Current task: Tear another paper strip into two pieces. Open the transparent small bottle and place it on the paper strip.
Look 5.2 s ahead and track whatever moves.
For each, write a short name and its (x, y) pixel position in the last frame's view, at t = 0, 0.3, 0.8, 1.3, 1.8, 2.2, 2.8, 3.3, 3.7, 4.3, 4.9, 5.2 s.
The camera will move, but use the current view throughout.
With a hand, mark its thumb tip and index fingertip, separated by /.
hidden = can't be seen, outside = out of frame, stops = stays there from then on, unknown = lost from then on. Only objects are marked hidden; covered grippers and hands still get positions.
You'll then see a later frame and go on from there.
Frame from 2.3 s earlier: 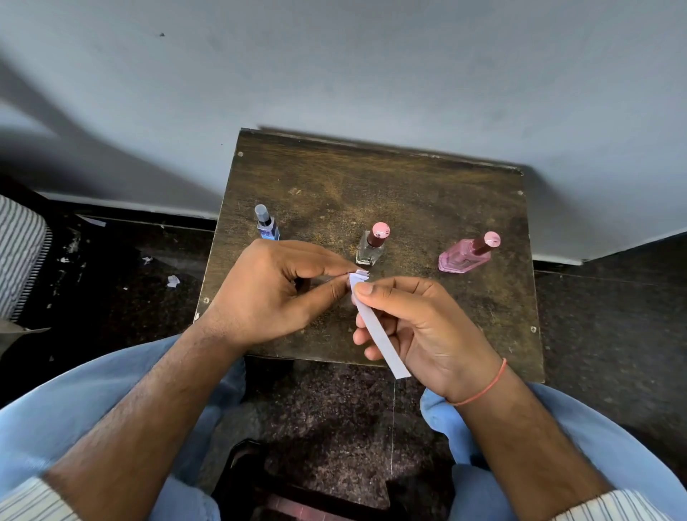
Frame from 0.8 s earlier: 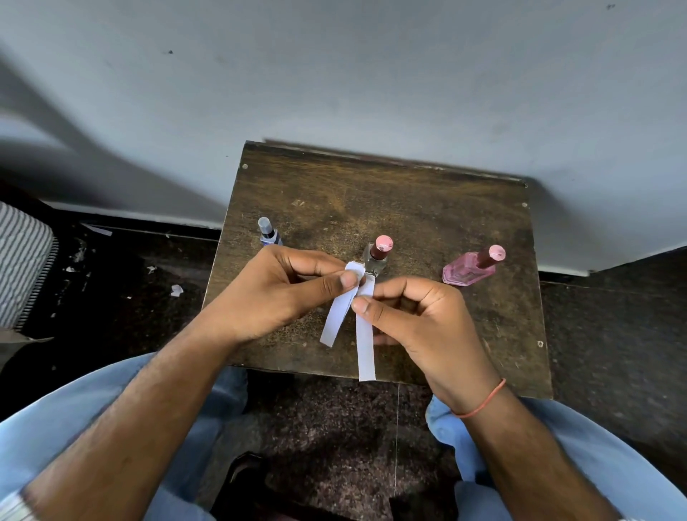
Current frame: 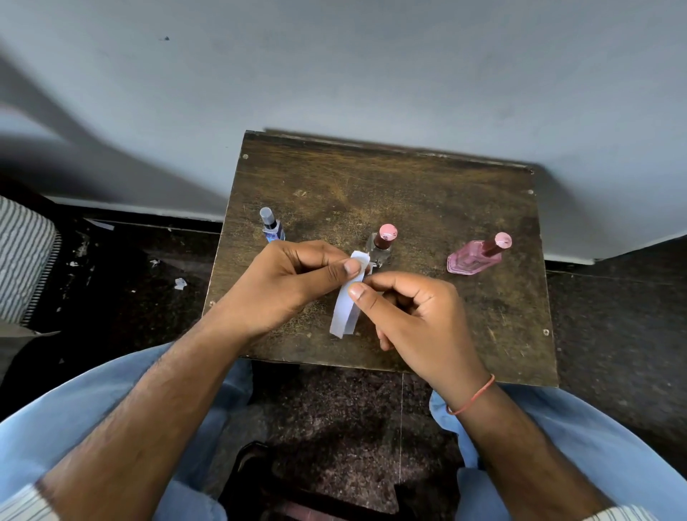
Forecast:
white paper strip: (345, 301) (344, 315) (355, 303) (361, 298) (355, 301) (348, 302) (337, 312) stops
white paper strip: (354, 306) (357, 311) (495, 333) (532, 312) stops
small transparent spray bottle: (378, 251) (378, 251) (378, 251) (378, 251) (378, 251) (378, 251) (378, 251) (373, 270) (367, 283) (399, 265) (416, 280) (440, 291)
pink metallic bottle cap: (386, 235) (386, 235) (386, 235) (386, 235) (386, 235) (386, 235) (386, 237) (377, 244) (361, 241) (329, 274) (317, 272) (317, 272)
left hand: (345, 266)/(357, 277) (347, 255)/(358, 267) (356, 291)/(359, 259) (360, 283)/(362, 246) (357, 287)/(359, 251) (353, 287)/(354, 253) (344, 296)/(349, 246) (351, 253)/(356, 226) (351, 254)/(364, 235) (330, 284)/(338, 273) (337, 275)/(331, 238) (346, 263)/(349, 240)
right hand: (360, 288)/(357, 290) (371, 290)/(368, 300) (492, 310)/(489, 316) (536, 294)/(534, 299) (519, 265)/(512, 268) (395, 272)/(418, 220) (381, 263)/(384, 231) (375, 271)/(376, 241) (367, 289)/(364, 260) (402, 260)/(382, 234) (429, 234)/(390, 266) (460, 224)/(417, 288)

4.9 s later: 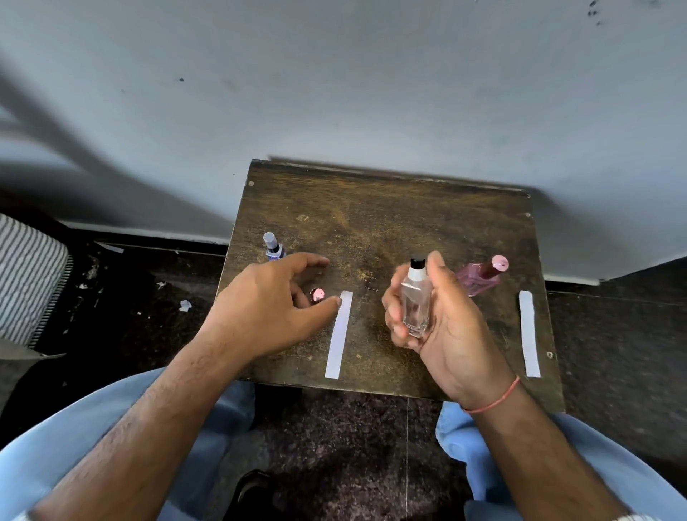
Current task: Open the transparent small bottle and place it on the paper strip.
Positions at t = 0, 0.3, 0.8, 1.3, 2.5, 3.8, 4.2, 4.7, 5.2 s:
white paper strip: (338, 335) (338, 335) (341, 336) (383, 327) (372, 304) (371, 325) stops
small transparent spray bottle: (415, 303) (439, 314) (469, 311) (451, 319) (411, 307) (394, 317) hidden hidden hidden
left hand: (338, 297)/(333, 261) (347, 286)/(351, 262) (347, 297)/(352, 277) (358, 288)/(350, 295) (367, 292)/(370, 301) (373, 304)/(369, 307) stops
right hand: (427, 258)/(390, 288) (456, 248)/(416, 311) (480, 246)/(446, 315) (464, 266)/(418, 308) (367, 303)/(373, 310) (393, 277)/(411, 328) (393, 270)/(410, 325) (399, 274)/(416, 324) (405, 276)/(422, 325)

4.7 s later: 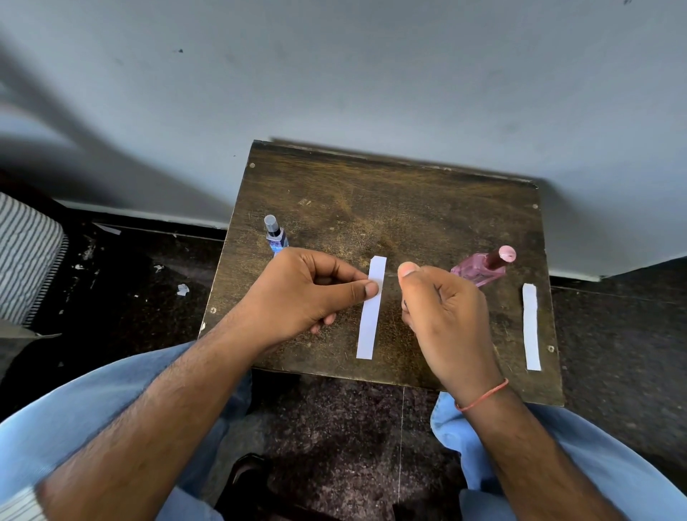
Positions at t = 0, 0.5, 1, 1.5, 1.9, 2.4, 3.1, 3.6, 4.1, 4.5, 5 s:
small transparent spray bottle: hidden hidden hidden (420, 302) (420, 296) (412, 297) (409, 299) (407, 306) (400, 305) (399, 304) (413, 281)
pink metallic bottle cap: hidden hidden hidden hidden hidden (313, 280) (326, 274) (365, 270) (374, 282) (380, 282) (404, 253)
left hand: (375, 287)/(368, 290) (375, 287)/(369, 292) (375, 288)/(368, 291) (366, 272)/(360, 276) (354, 256)/(349, 273) (337, 280)/(335, 259) (334, 278)/(334, 273) (361, 264)/(369, 250) (376, 282)/(382, 261) (379, 291)/(384, 263) (378, 296)/(373, 279)
right hand: (404, 262)/(418, 314) (410, 264)/(425, 314) (402, 267)/(417, 318) (376, 302)/(378, 308) (381, 299)/(381, 305) (376, 303)/(389, 317) (374, 307)/(383, 313) (372, 310)/(395, 312) (366, 308)/(386, 310) (371, 318)/(384, 300) (396, 280)/(406, 269)

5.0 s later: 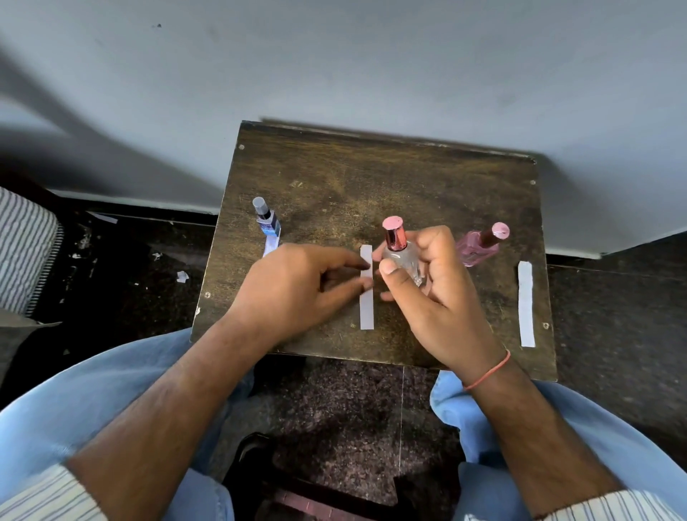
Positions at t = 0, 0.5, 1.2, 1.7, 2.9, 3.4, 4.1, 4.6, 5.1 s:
white paper strip: (366, 288) (366, 288) (360, 289) (361, 290) (359, 286) (359, 286) (373, 272) stops
small transparent spray bottle: (404, 261) (391, 245) (383, 236) (377, 237) (373, 240) stops
pink metallic bottle cap: (394, 232) (384, 224) (393, 220) (392, 224) (382, 225) stops
left hand: (370, 277)/(365, 260) (368, 314)/(373, 261) (376, 311)/(371, 262) (374, 312)/(386, 280) (373, 317)/(375, 306) (373, 317)/(375, 307) (381, 307)/(380, 303) (426, 305)/(429, 299) (453, 304)/(451, 303)
right hand: (387, 260)/(397, 249) (385, 250)/(392, 220) (385, 245)/(393, 214) (380, 246)/(387, 216) (380, 253)/(382, 218) (379, 254)/(382, 216) (387, 271)/(398, 217) (431, 282)/(429, 268) (501, 283)/(508, 275)

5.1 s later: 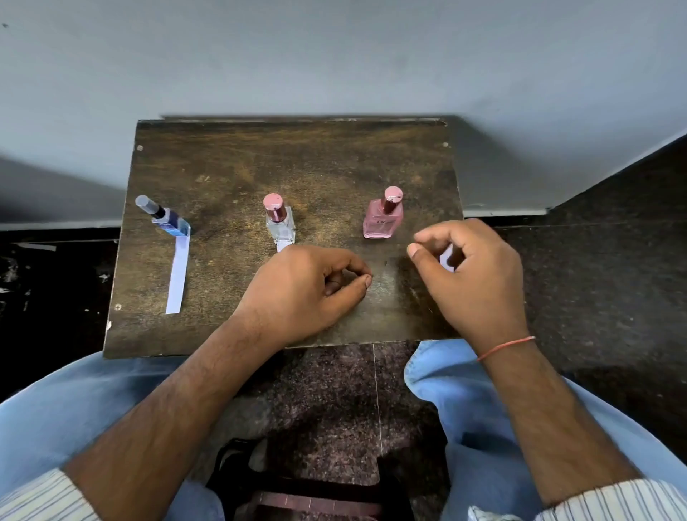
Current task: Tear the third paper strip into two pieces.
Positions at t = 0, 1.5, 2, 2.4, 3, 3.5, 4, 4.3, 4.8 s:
white paper strip: (447, 259) (416, 254) (364, 265) (349, 268) (335, 273) (324, 276) (321, 278) (324, 280) (316, 286)
left hand: (367, 276)/(367, 276) (360, 274)/(366, 268) (347, 267)/(354, 271) (341, 268)/(349, 268) (333, 271)/(333, 274) (321, 291)/(319, 298) (320, 293)/(307, 299) (315, 291)/(306, 300) (303, 257)/(317, 244)
right hand: (416, 248)/(421, 240) (419, 246)/(432, 223) (370, 259)/(389, 245) (355, 266)/(366, 243) (345, 272)/(352, 248) (333, 274)/(340, 253) (328, 273)/(334, 252) (329, 272)/(335, 249) (316, 279)/(322, 251)

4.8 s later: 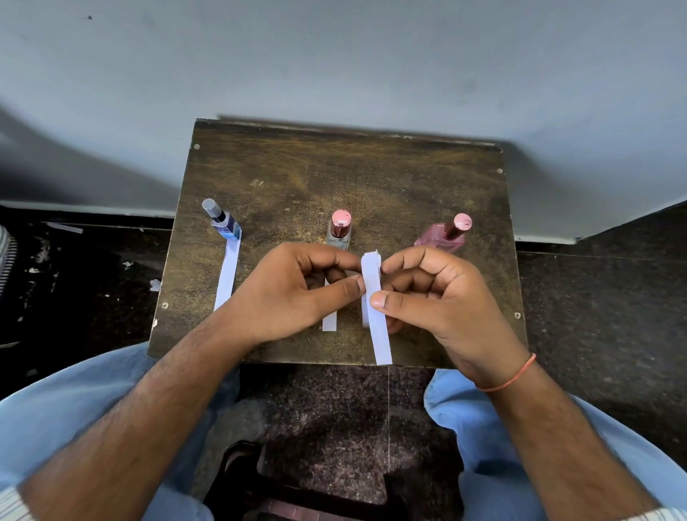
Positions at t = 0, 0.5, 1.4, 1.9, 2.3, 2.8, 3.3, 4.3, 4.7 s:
white paper strip: (377, 308) (366, 305) (371, 323) (379, 329) (379, 332) (379, 315) (374, 311) (430, 315) (480, 302)
white paper strip: (364, 300) (363, 298) (361, 296) (369, 284) (366, 277) (349, 312) (361, 304) (399, 318) (388, 322)
left hand: (367, 278)/(378, 264) (362, 278)/(373, 266) (361, 279)/(373, 269) (366, 278)/(377, 267) (362, 284)/(364, 284) (353, 285)/(360, 287) (361, 279)/(369, 277) (388, 305)/(392, 289) (389, 309)/(391, 290)
right hand: (375, 300)/(382, 272) (373, 295)/(383, 271) (374, 287)/(387, 249) (381, 292)/(389, 243) (374, 296)/(388, 246) (382, 288)/(400, 266) (378, 285)/(378, 270) (444, 287)/(440, 283) (492, 266)/(491, 267)

